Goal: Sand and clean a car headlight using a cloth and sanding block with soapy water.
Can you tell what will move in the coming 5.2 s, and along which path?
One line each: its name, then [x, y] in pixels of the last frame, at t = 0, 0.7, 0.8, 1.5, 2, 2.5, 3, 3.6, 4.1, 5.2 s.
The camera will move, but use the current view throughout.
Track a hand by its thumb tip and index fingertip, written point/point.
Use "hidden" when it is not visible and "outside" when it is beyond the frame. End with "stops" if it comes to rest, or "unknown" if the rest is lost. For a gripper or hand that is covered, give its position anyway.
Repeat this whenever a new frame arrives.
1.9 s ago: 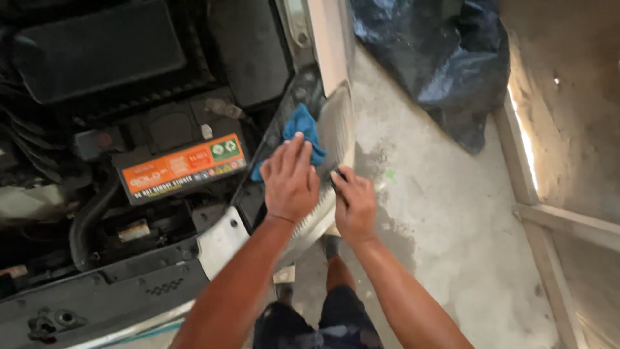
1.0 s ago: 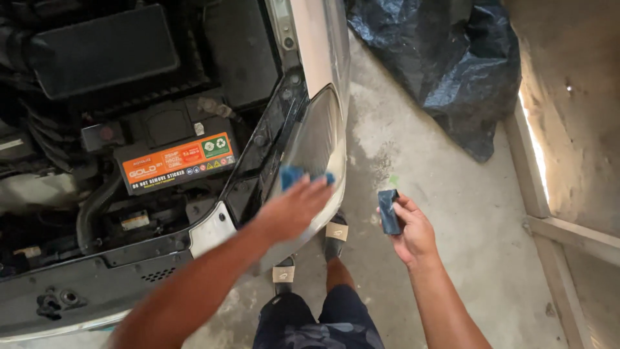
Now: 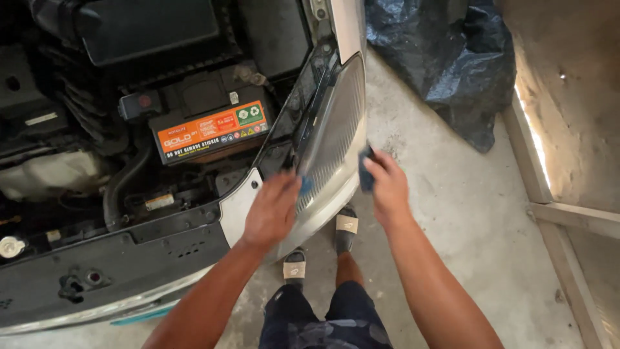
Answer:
blue cloth: [304, 184] [307, 127] stops
dark sanding block: [366, 170] [345, 93] [347, 93] [359, 89] [368, 86] [371, 93] hidden hidden [340, 153] hidden
left hand: [293, 200]/[300, 179] [314, 163]/[311, 135] [312, 164]/[310, 135] [314, 165]/[316, 136] [312, 165]/[315, 137] [312, 164]/[315, 138] [312, 166]/[314, 139] [310, 163]/[312, 135] [311, 165]/[312, 138] [308, 169]/[311, 141]
right hand: [368, 162]/[367, 150] [348, 110]/[343, 91] [338, 150]/[331, 133] [357, 116]/[347, 97] [367, 104]/[362, 90] [369, 98]/[369, 84] [371, 102]/[373, 92] [356, 132]/[356, 123] [337, 164]/[332, 153] [348, 132]/[336, 120]

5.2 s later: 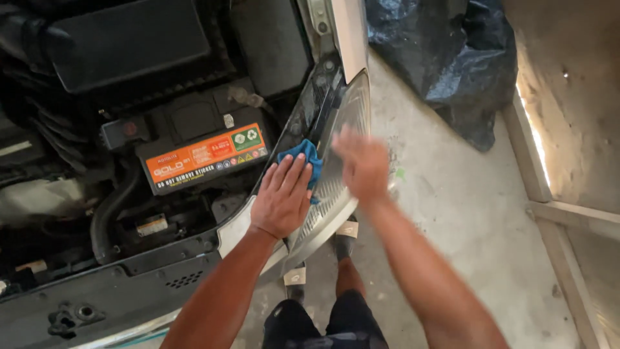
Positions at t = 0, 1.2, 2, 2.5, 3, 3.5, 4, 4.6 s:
blue cloth: [304, 152] [294, 168] [299, 211] [334, 137] [281, 216] [309, 190] [253, 223] [268, 262]
dark sanding block: hidden [350, 179] [390, 212] [408, 220] [383, 229] [378, 224] [357, 225] [261, 292]
left hand: [309, 194]/[309, 166] [298, 194]/[300, 171] [323, 247]/[341, 223] [365, 172]/[366, 148] [296, 242]/[307, 225] [314, 232]/[315, 213] [290, 241]/[289, 238] [244, 293]/[239, 285]
right hand: [346, 153]/[334, 142] [351, 173]/[351, 168] [393, 202]/[388, 194] [414, 208]/[406, 204] [382, 223]/[379, 215] [376, 219]/[373, 209] [361, 217]/[355, 211] [257, 290]/[252, 282]

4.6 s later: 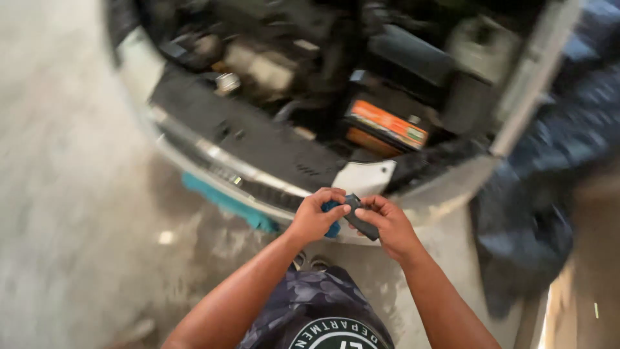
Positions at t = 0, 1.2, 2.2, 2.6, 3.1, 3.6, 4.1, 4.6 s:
blue cloth: [331, 217] outside outside outside outside outside outside outside
dark sanding block: [359, 217] outside outside outside outside outside outside outside
left hand: [346, 209]/[343, 204] outside outside outside outside outside outside outside
right hand: [360, 213]/[357, 207] outside outside outside outside outside outside outside

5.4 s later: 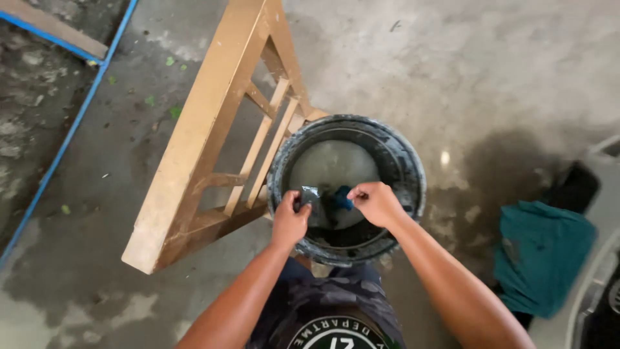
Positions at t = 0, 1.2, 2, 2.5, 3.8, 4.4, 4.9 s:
blue cloth: [343, 199] [343, 222] [370, 229] [476, 303] outside outside outside
dark sanding block: [309, 204] [326, 240] [346, 241] [438, 296] outside outside outside
left hand: [310, 205]/[301, 196] [330, 235]/[333, 219] [345, 241]/[352, 226] [441, 295]/[453, 282] outside outside outside
right hand: [356, 200]/[352, 197] [336, 221]/[340, 206] [370, 228]/[371, 211] [485, 314]/[493, 289] outside outside outside

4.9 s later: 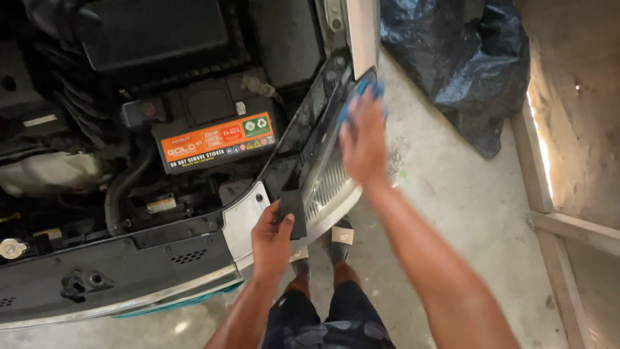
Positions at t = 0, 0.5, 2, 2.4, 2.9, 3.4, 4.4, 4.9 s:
blue cloth: [362, 97] [339, 102] [329, 263] [311, 198] [320, 166] [329, 172] [332, 177] [335, 171]
dark sanding block: [292, 213] [283, 211] [343, 219] [378, 199] [369, 171] [349, 175] [358, 166] [358, 155]
left hand: [289, 215]/[285, 200] [279, 213]/[275, 198] [328, 262]/[324, 237] [315, 212]/[306, 190] [336, 191]/[341, 156] [326, 184]/[328, 147] stops
right hand: [345, 125]/[358, 99] [339, 124]/[336, 103] [346, 214]/[339, 217] [373, 197]/[377, 203] [364, 173]/[387, 155] [342, 183]/[348, 167] [357, 164]/[363, 149] [357, 151]/[360, 138]

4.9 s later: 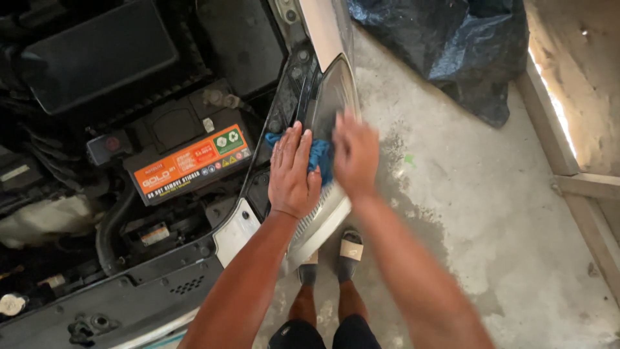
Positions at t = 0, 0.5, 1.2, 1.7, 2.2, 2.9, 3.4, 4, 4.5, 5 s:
dark sanding block: [338, 138] [337, 114] [343, 165] [352, 169] [354, 177] [340, 83] [334, 115] [328, 151] hidden hidden
right hand: [337, 134]/[338, 120] [340, 104]/[342, 88] [340, 160]/[342, 148] [350, 169]/[356, 158] [355, 165]/[362, 153] [343, 107]/[342, 89] [336, 124]/[334, 107] [336, 169]/[327, 151] [343, 134]/[343, 121] [356, 101]/[358, 89]

